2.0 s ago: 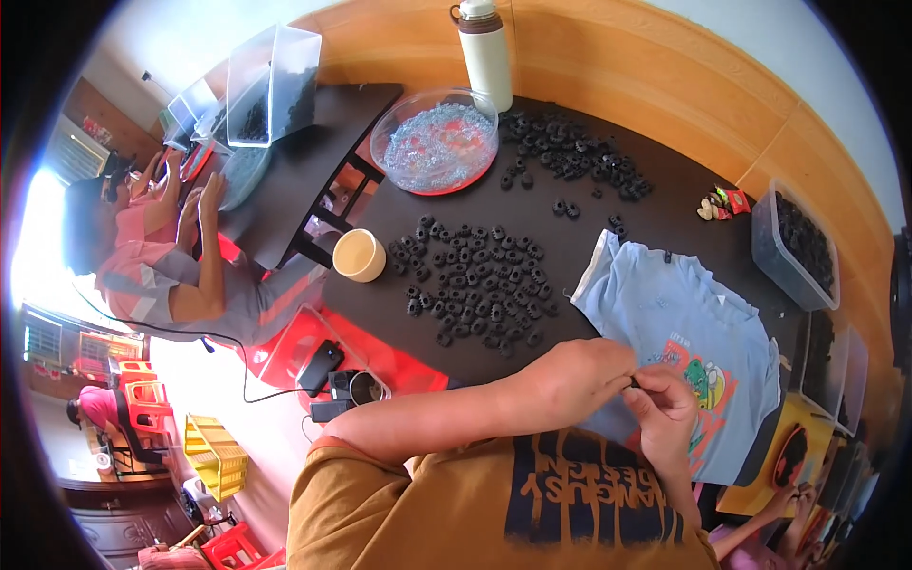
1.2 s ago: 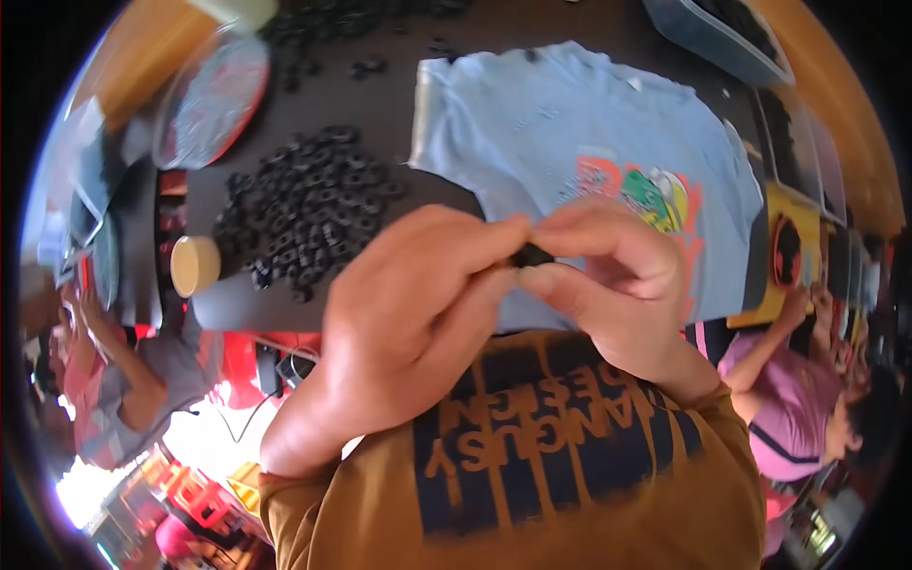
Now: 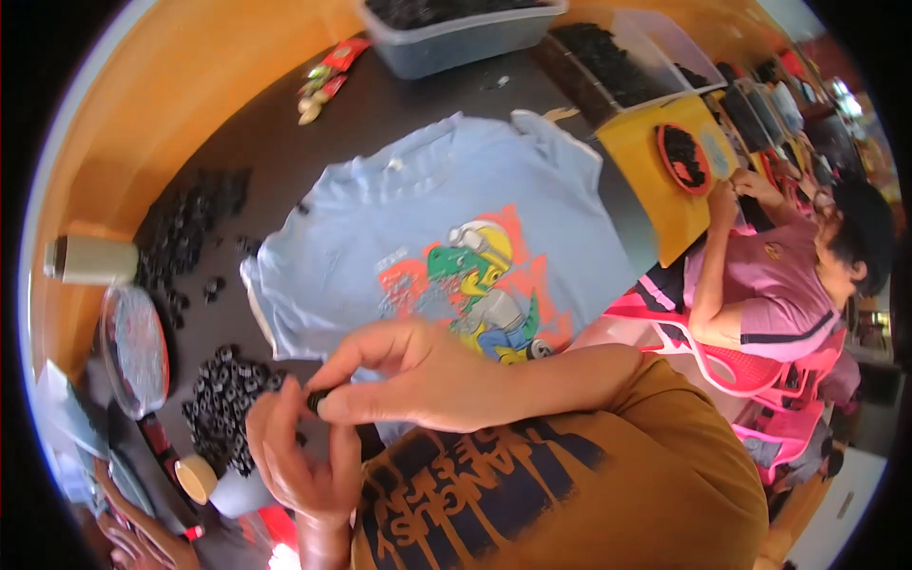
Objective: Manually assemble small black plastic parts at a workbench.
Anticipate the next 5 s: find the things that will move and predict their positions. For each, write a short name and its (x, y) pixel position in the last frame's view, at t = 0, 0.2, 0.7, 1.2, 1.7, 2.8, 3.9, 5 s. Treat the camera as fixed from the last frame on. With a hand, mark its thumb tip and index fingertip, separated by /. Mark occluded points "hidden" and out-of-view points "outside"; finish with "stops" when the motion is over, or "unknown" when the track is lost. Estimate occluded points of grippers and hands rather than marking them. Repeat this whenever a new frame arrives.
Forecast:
black plastic cord lock: (318, 402) (337, 392) (323, 388) (309, 324) hidden hidden hidden hidden
black plastic housing: hidden hidden hidden hidden hidden hidden (308, 323) (344, 425)
left hand: (334, 410)/(290, 383) (348, 405)/(293, 366) (340, 405)/(296, 366) (312, 333)/(291, 283) outside (217, 250)/(226, 242) (299, 338)/(309, 316) (341, 340)/(341, 313)
right hand: (339, 412)/(316, 395) (355, 395)/(321, 383) (348, 372)/(313, 366) (360, 305)/(327, 313) (344, 314)/(327, 328) (369, 365)/(352, 372) (359, 348)/(337, 310) (385, 489)/(360, 475)

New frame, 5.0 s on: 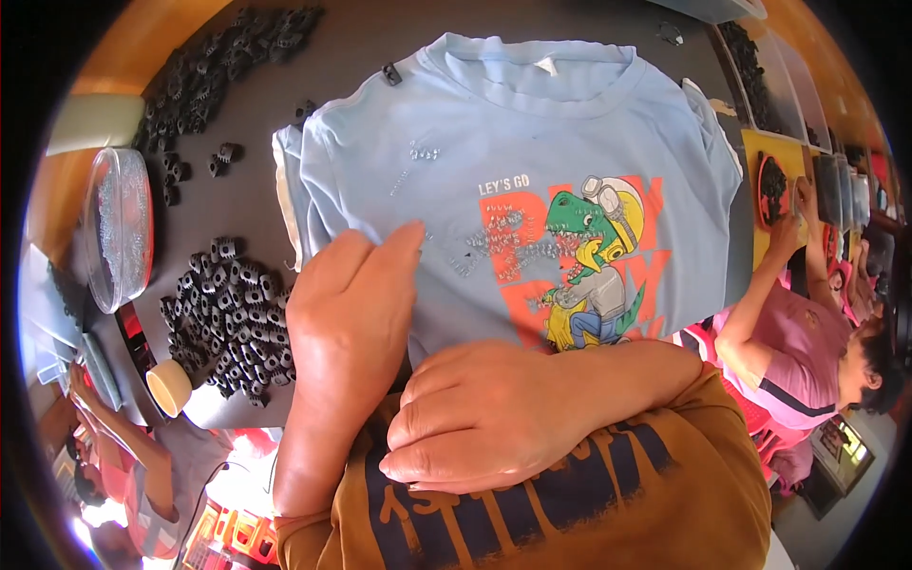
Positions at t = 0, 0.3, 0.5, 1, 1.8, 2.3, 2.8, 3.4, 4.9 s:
black plastic housing: (397, 415) (404, 444) (412, 372) (420, 360) hidden hidden (414, 361) (410, 358) (422, 322)
small metal spring: hidden (420, 237) (401, 242) (392, 360) hidden hidden (405, 360) (400, 360) hidden
black plastic plunger: hidden hidden hidden (331, 362) (316, 356) (307, 353) (295, 344) (358, 360) (404, 318)
left hand: (393, 269)/(405, 236) (405, 255)/(403, 238) (389, 258)/(378, 243) (397, 376)/(382, 355) (393, 365)/(378, 352) (334, 365)/(338, 310) (317, 350)/(294, 285) (346, 377)/(363, 324) (407, 345)/(387, 298)
right hand: (421, 482)/(395, 467) (416, 453)/(390, 429) (423, 401)/(396, 356) (427, 390)/(405, 348) (418, 381)/(376, 344) (417, 377)/(396, 355) (421, 382)/(402, 347) (425, 378)/(394, 340) (430, 345)/(420, 318)

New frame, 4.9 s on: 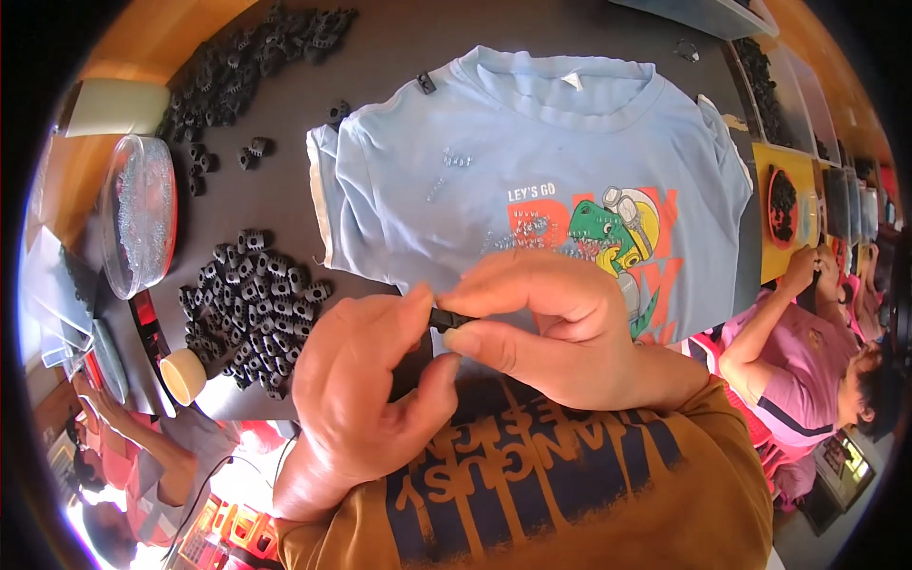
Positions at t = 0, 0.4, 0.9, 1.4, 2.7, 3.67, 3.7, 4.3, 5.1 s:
black plastic housing: (455, 321) (459, 322) (442, 154) hidden hidden hidden hidden hidden hidden
black plastic plunger: (437, 316) (433, 238) (429, 134) hidden hidden hidden hidden hidden hidden
black plastic housing: (339, 111) (339, 111) (339, 111) hidden (423, 290) (469, 321) (466, 319) (471, 311) (453, 361)
small metal spring: hidden hidden hidden hidden hidden (433, 200) (430, 197) (407, 195) (438, 344)
left hand: (436, 343)/(425, 297) (443, 329)/(435, 306) (446, 183)/(435, 113) outside (398, 289)/(401, 232) (417, 221)/(420, 206) (418, 214)/(421, 199) (394, 214)/(394, 199) (437, 364)/(437, 331)
right hand: (461, 342)/(454, 316) (467, 357)/(451, 334) (494, 278)/(437, 248) (472, 313)/(430, 302) (482, 331)/(471, 273) (479, 344)/(489, 312) (476, 341)/(485, 311) (480, 336)/(489, 300) (467, 368)/(457, 352)

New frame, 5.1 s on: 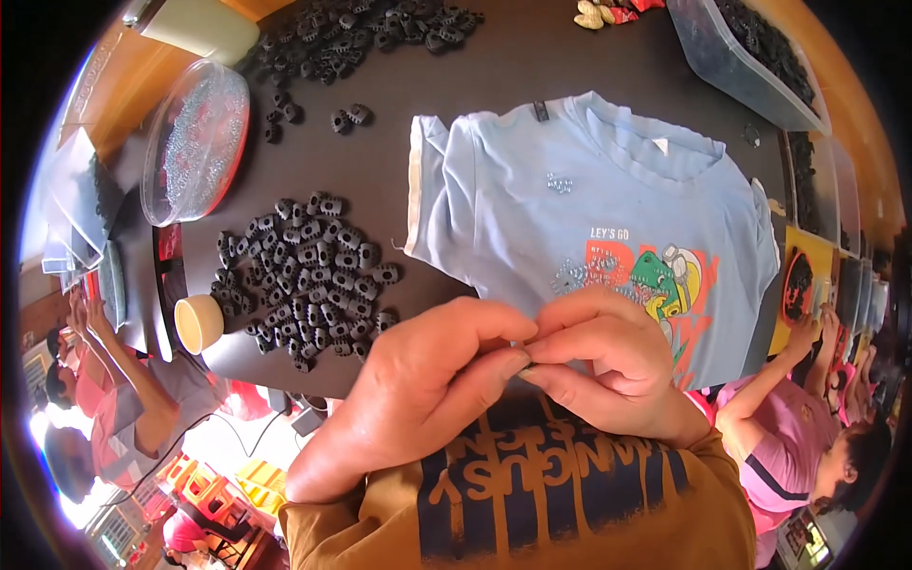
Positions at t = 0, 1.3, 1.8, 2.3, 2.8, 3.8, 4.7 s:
black plastic housing: (524, 365) (532, 353) (543, 330) (539, 352) (528, 363) (525, 365) (520, 377)
small metal spring: (519, 346) (529, 353) (541, 330) (533, 351) hidden hidden hidden
black plastic plunger: hidden (290, 121) (440, 283) (524, 358) (517, 363) (508, 358) (504, 369)
left hand: (511, 364)/(522, 334) (278, 129)/(275, 124) (424, 273)/(448, 258) (499, 364)/(512, 336) (481, 371)/(518, 348) (485, 377)/(496, 343) (479, 385)/(494, 359)
right hand: (532, 374)/(536, 356) (533, 373)/(527, 342) (549, 358)/(543, 316) (543, 375)/(539, 337) (531, 385)/(528, 355) (529, 385)/(526, 355) (528, 397)/(525, 372)

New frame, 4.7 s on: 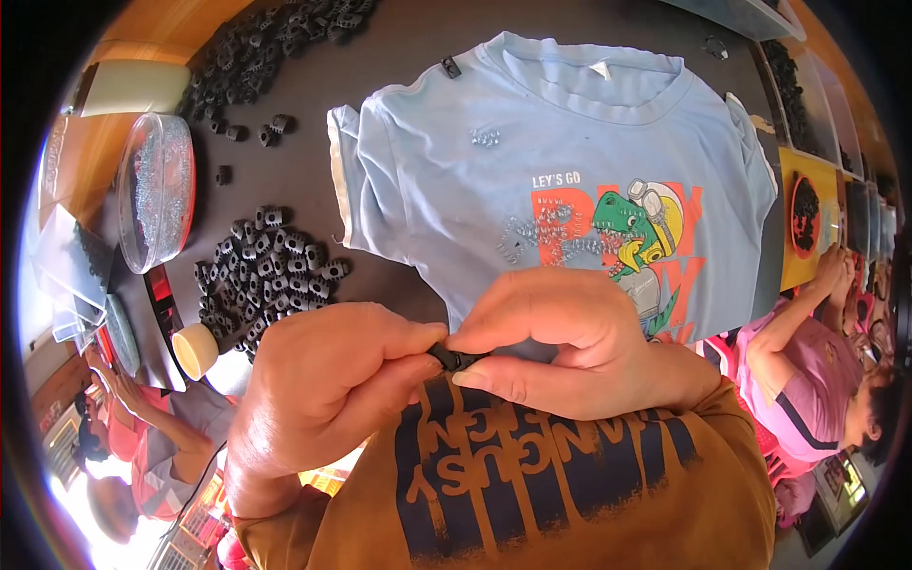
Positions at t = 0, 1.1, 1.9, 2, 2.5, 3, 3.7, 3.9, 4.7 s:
black plastic housing: (460, 359) (467, 312) (659, 109) (681, 84) (754, 3) hidden hidden hidden hidden
black plastic plunger: (440, 352) hidden hidden hidden outside hidden hidden hidden hidden
black plastic housing: (282, 124) (282, 124) (282, 124) (282, 124) (282, 124) (282, 124) (282, 124) (278, 132) (465, 366)
left hand: (418, 372)/(427, 343) (467, 308)/(443, 287) outside outside unknown
right hand: (474, 379)/(463, 353) (478, 336)/(458, 315) (494, 271)/(443, 249) (489, 276)/(443, 258) (477, 324)/(437, 318) (503, 320)/(471, 314) (512, 298)/(480, 287) (508, 292)/(477, 282) (467, 404)/(445, 368)

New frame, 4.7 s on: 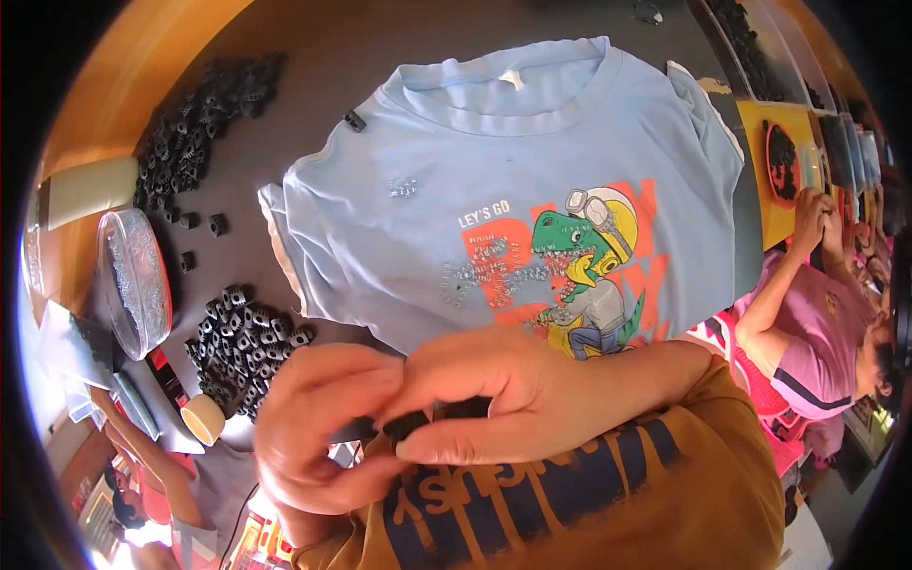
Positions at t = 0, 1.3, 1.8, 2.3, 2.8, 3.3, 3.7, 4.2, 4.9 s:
black plastic housing: (406, 425) (457, 304) (451, 299) (432, 324) (431, 354) (433, 356) (428, 368) (428, 376) (417, 372)
small metal spring: hidden (414, 318) (393, 318) (397, 339) (409, 351) (420, 361) (428, 368) (428, 375) (418, 370)
left hand: (394, 430)/(386, 381) (398, 329)/(394, 313) (377, 342)/(377, 326) (374, 350)/(376, 345) (389, 360)/(386, 355) (416, 374)/(388, 371) (188, 200)/(185, 191) (198, 202)/(193, 189) (313, 405)/(321, 365)
right hand: (418, 455)/(397, 423) (445, 346)/(425, 293) (439, 335)/(424, 280) (438, 349)/(405, 304) (437, 363)/(397, 333) (441, 370)/(401, 335) (432, 379)/(398, 352) (438, 392)/(399, 359) (431, 392)/(393, 352)

